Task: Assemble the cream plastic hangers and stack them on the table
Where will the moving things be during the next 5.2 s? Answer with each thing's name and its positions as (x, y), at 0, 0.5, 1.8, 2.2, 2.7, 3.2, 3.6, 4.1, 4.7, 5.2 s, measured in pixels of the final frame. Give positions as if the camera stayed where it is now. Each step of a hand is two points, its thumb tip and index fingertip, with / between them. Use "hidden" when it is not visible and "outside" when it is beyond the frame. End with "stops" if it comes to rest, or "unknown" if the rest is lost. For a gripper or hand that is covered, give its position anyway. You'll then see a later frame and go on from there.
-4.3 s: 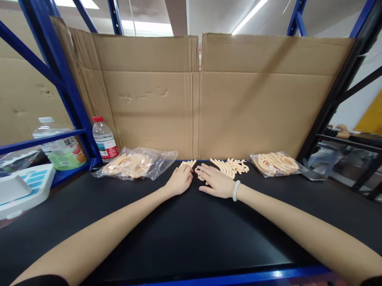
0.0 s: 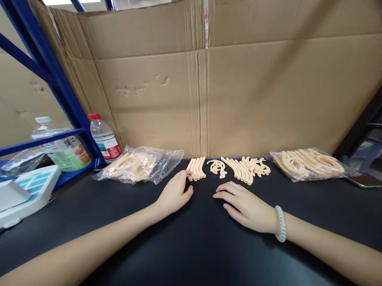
cream plastic hanger arm: (189, 167) (188, 172) (190, 176) (191, 176) (197, 180) (204, 182) (204, 182) (204, 187) (195, 187) (203, 190)
cream plastic hanger hook: hidden hidden hidden hidden hidden hidden (220, 168) (231, 177) (231, 183) (235, 185)
left hand: (190, 186)/(193, 175) (184, 184)/(192, 177) (193, 189)/(200, 183) (195, 188)/(200, 187) (198, 190)/(202, 198) (203, 195)/(209, 193) (203, 194)/(206, 198) (205, 197)/(204, 201) (205, 189)/(196, 162) (213, 194)/(200, 168)
right hand: (226, 204)/(214, 199) (227, 204)/(213, 200) (227, 205)/(214, 199) (227, 200)/(216, 188) (220, 195)/(215, 179) (217, 189)/(216, 180) (224, 177)/(218, 181) (228, 185)/(227, 185) (229, 187)/(228, 186) (228, 193)/(229, 190)

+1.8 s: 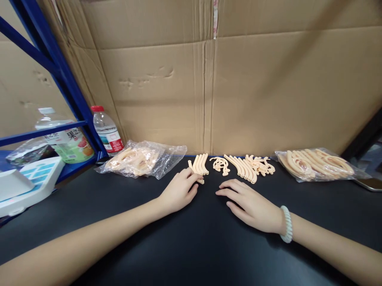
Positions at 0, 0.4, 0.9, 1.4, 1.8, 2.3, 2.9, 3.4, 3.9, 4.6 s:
cream plastic hanger arm: (193, 172) (193, 171) (200, 176) (206, 178) (207, 178) (207, 183) (198, 183) (205, 186) (205, 187) (206, 190)
cream plastic hanger hook: hidden hidden hidden hidden (223, 165) (236, 174) (235, 180) stops
left hand: (195, 184)/(203, 179) (197, 184)/(202, 183) (200, 186)/(205, 194) (206, 191)/(212, 190) (206, 190)/(208, 194) (207, 193)/(206, 197) (209, 185)/(199, 157) (216, 191)/(203, 164) (214, 191)/(211, 188) (216, 195)/(211, 193)
right hand: (230, 202)/(217, 195) (229, 197)/(219, 185) (223, 192)/(218, 176) (220, 186)/(219, 177) (227, 174)/(221, 178) (232, 182)/(231, 182) (234, 184)/(232, 183) (232, 190)/(232, 187) (234, 191)/(232, 192) (231, 191)/(231, 193)

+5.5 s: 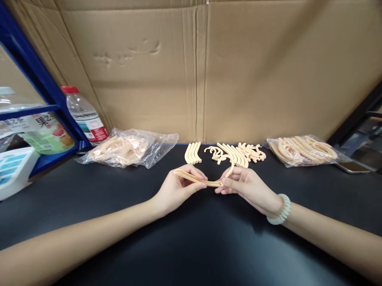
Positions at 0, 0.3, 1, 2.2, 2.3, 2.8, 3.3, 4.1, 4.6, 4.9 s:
cream plastic hanger arm: (197, 180) (196, 180) (195, 177) (194, 171) (193, 170) (193, 170) (191, 169) (192, 170) (193, 171) (195, 172)
cream plastic hanger hook: (230, 169) (232, 169) (234, 169) (220, 170) (218, 169) (218, 168) (216, 166) (217, 168) (211, 172) (212, 174)
cream plastic hanger arm: (227, 153) (227, 153) (227, 153) (227, 153) (227, 153) (228, 153) (236, 149) (236, 159) (235, 169) (237, 170)
left hand: (209, 184)/(203, 183) (209, 186)/(203, 184) (207, 180)/(199, 179) (214, 182)/(206, 180) (213, 181)/(205, 178) (211, 179)/(204, 177) (209, 179)/(204, 177) (213, 188)/(204, 177) (216, 192)/(206, 182) (217, 193)/(206, 183)
right hand: (219, 179)/(224, 181) (219, 180)/(224, 182) (219, 181)/(221, 184) (227, 167)/(225, 164) (231, 161)/(229, 159) (231, 165)/(226, 165) (241, 154)/(234, 151) (226, 177)/(223, 171) (217, 189)/(214, 182) (217, 190)/(214, 184)

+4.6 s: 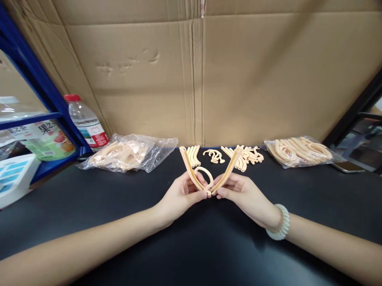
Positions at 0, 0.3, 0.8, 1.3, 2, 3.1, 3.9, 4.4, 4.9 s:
cream plastic hanger arm: (192, 174) (194, 175) (193, 175) (192, 173) (188, 171) (200, 186) (200, 177) (198, 175) (195, 175)
cream plastic hanger hook: (209, 175) (210, 176) (212, 176) (215, 173) (213, 168) (223, 168) (218, 163) (215, 161) (215, 162)
cream plastic hanger arm: (229, 172) (231, 172) (231, 175) (229, 174) (236, 174) (234, 185) (233, 176) stops
left hand: (214, 194)/(204, 184) (215, 195)/(204, 186) (215, 196)/(203, 186) (213, 194)/(202, 185) (209, 185)/(200, 181) (189, 186)/(190, 187) (187, 177)/(192, 177) (186, 175)/(190, 175) (173, 175)/(181, 172)
right hand: (215, 191)/(212, 184) (215, 192)/(212, 187) (214, 196)/(213, 190) (212, 198)/(211, 192) (216, 189)/(221, 186) (245, 185)/(248, 184) (244, 175)/(244, 177) (245, 175)/(248, 175) (251, 172)/(253, 175)

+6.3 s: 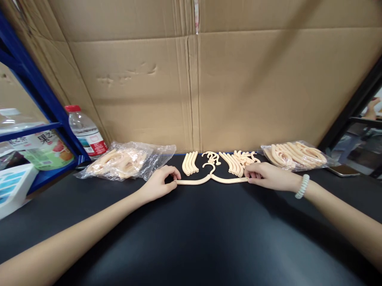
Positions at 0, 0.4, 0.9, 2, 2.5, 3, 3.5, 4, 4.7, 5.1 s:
cream plastic hanger arm: (230, 180) (229, 180) (228, 180) (230, 181) (231, 183) (218, 184) stops
cream plastic hanger arm: (183, 163) (183, 163) (183, 163) (183, 163) (183, 163) (183, 163) (183, 163) (185, 164) (189, 147) (198, 177)
cream plastic hanger hook: hidden hidden hidden hidden hidden hidden hidden (216, 159) (222, 133) (226, 175)
left hand: (175, 182)/(179, 181) (176, 182)/(179, 182) (175, 182)/(179, 183) (175, 182)/(180, 180) (175, 182)/(180, 180) (166, 180)/(179, 175) (181, 169)/(189, 170) (180, 171)/(187, 172) (181, 158)/(193, 160) (200, 188)/(202, 191)
right hand: (250, 179)/(252, 182) (250, 179)/(252, 182) (249, 178)/(251, 181) (251, 180)/(252, 181) (253, 181)/(255, 183) (251, 173)/(256, 178) (226, 161)/(222, 160) (217, 165)/(217, 164) (225, 143)/(225, 141) (231, 172)/(226, 172)

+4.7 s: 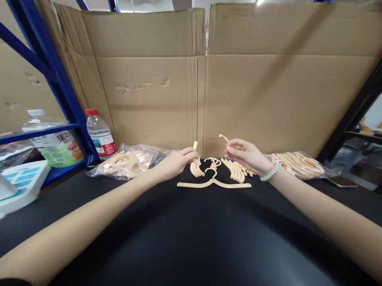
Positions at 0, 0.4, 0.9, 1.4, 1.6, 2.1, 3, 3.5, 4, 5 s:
cream plastic hanger arm: (195, 151) (203, 178) (197, 178) (196, 191) (195, 191) (196, 194) (197, 199) (197, 202) (197, 195) (194, 188)
cream plastic hanger hook: (226, 140) (229, 177) (230, 173) (230, 178) (232, 177) (230, 179) (227, 181) (228, 180) (232, 182) (222, 183)
left hand: (187, 161)/(198, 164) (205, 188)/(206, 192) (202, 186)/(202, 180) (208, 197)/(200, 193) (208, 197)/(200, 194) (209, 200)/(203, 200) (209, 203)/(205, 205) (209, 205)/(205, 208) (211, 202)/(202, 198) (218, 203)/(216, 199)
right hand: (228, 149)/(228, 147) (233, 174)/(229, 175) (223, 190)/(225, 183) (222, 193)/(224, 194) (224, 191)/(226, 192) (222, 193)/(223, 194) (220, 196)/(224, 199) (219, 195)/(223, 199) (218, 197)/(223, 199) (228, 175)/(227, 177)

